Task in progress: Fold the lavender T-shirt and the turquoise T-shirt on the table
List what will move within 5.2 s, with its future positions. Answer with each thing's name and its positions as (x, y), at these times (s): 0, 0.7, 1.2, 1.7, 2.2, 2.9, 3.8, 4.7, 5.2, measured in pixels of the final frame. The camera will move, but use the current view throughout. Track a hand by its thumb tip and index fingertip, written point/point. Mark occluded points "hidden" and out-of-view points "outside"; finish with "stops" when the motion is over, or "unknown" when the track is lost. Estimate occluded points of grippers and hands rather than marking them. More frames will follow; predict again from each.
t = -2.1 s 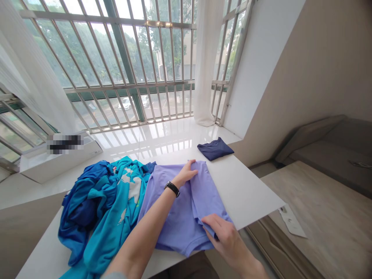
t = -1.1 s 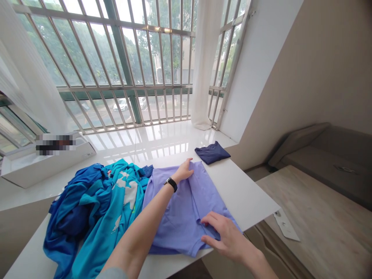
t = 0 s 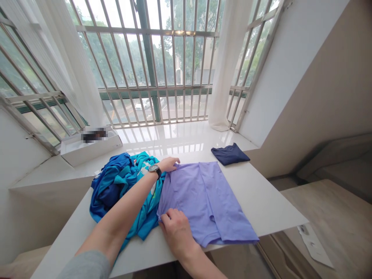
lavender T-shirt: (201, 201) (215, 199) (216, 200) (218, 203) (216, 204) (215, 196) (209, 189) (215, 204) (214, 209)
left hand: (177, 169)/(180, 164) (196, 158)/(197, 158) (199, 167)/(200, 164) (201, 164)/(201, 158) (214, 187)/(207, 171) (217, 201)/(210, 182) (217, 210)/(214, 188) (212, 210)/(209, 189) (194, 261)/(203, 231)
right hand: (162, 221)/(163, 222) (211, 210)/(210, 208) (218, 211)/(216, 208) (227, 215)/(223, 213) (223, 215)/(221, 211) (203, 165)/(203, 164) (200, 164)/(200, 165) (216, 172)/(214, 169) (253, 258)/(244, 240)

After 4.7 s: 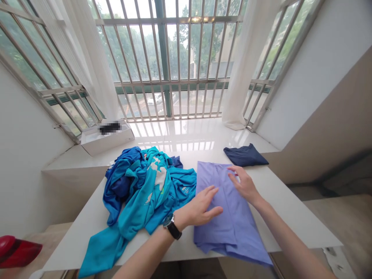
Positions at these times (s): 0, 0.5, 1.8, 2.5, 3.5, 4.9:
lavender T-shirt: (227, 209) (225, 213) (222, 193) (221, 193) (225, 200) (231, 210)
left hand: (223, 215)/(221, 192) (200, 264)/(212, 235) (205, 173)/(202, 176) (204, 177)/(202, 173) (207, 188)/(212, 186) (253, 272)/(238, 243)
right hand: (229, 174)/(227, 171) (267, 273)/(258, 252) (238, 182)/(238, 185) (234, 182)/(236, 181) (244, 198)/(239, 196) (232, 199)/(227, 189)

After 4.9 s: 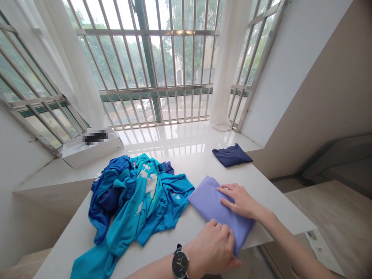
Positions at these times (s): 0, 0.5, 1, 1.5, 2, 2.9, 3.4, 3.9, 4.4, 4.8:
lavender T-shirt: (221, 209) (217, 210) (215, 206) (215, 207) (215, 207) (216, 207) (220, 206) (223, 204) (205, 194) (204, 189)
left hand: (244, 268)/(230, 242) (193, 182)/(195, 182) (195, 182)/(196, 182) (196, 182)/(198, 183) (196, 183)/(200, 184) (198, 182)/(199, 180) (211, 210)/(210, 194) (200, 201)/(204, 199) (199, 187)/(201, 186) (222, 214)/(219, 209)
right hand: (222, 199)/(217, 190) (210, 184)/(207, 180) (202, 181)/(199, 180) (201, 183)/(200, 182) (200, 179)/(200, 180) (201, 178)/(202, 179) (203, 178)/(204, 180) (224, 196)/(225, 198) (223, 197)/(219, 194) (234, 200)/(231, 201)

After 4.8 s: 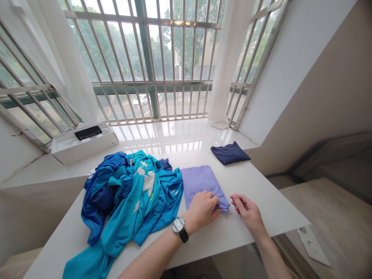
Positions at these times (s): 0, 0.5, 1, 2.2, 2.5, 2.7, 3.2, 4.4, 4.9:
lavender T-shirt: (202, 187) (202, 188) (200, 187) (200, 184) (201, 185) (202, 185) (203, 188) (208, 201) (209, 202)
left hand: (221, 211)/(217, 206) (213, 200)/(215, 201) (209, 198)/(216, 197) (209, 198)/(214, 192) (212, 203)/(218, 196) (212, 205)/(219, 200) (216, 216)/(219, 214) (205, 179)/(194, 176) (203, 180)/(199, 180)
right hand: (233, 197)/(230, 199) (225, 204)/(225, 203) (220, 203)/(221, 202) (217, 199)/(222, 205) (218, 196)/(221, 203) (219, 197)/(221, 201) (231, 195)/(231, 195) (226, 194)/(232, 194) (224, 192)/(230, 197)

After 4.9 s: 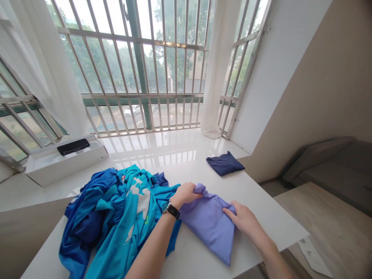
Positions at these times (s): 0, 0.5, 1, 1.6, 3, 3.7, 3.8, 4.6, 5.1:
lavender T-shirt: (209, 220) (214, 214) (223, 200) (229, 160) (226, 161) stops
left hand: (202, 195)/(198, 195) (203, 186)/(206, 183) (208, 176)/(212, 177) (215, 154)/(216, 155) (230, 167)/(225, 159) (227, 165)/(213, 156) (229, 166)/(216, 157) (223, 163)/(214, 155) (210, 157)/(210, 160)
right hand: (224, 207)/(231, 212) (234, 202)/(235, 201) (240, 193)/(235, 190) (230, 149)/(232, 151) (224, 156)/(222, 154) (222, 158)/(226, 152) (222, 158)/(226, 152) (226, 156)/(226, 152) (232, 155)/(233, 155)

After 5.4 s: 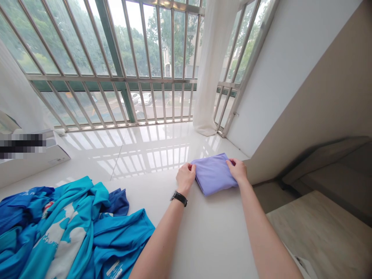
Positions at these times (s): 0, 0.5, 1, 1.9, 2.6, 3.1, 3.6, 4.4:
turquoise T-shirt with chest badge: (120, 244) (120, 244) (120, 244) (120, 244) (121, 258) (123, 262) (112, 240) (154, 226)
left hand: (194, 165)/(194, 169) (191, 166)/(193, 170) (222, 184)/(212, 168) (67, 256)/(70, 237) (100, 241)/(93, 234) (124, 232)/(117, 235) (61, 195)/(88, 198) (18, 212)/(67, 187)
right hand: (227, 161)/(227, 161) (227, 161)/(227, 159) (217, 163)/(218, 159) (201, 176)/(203, 162) (133, 237)/(131, 232) (136, 234)/(131, 228) outside (190, 193)/(178, 194)

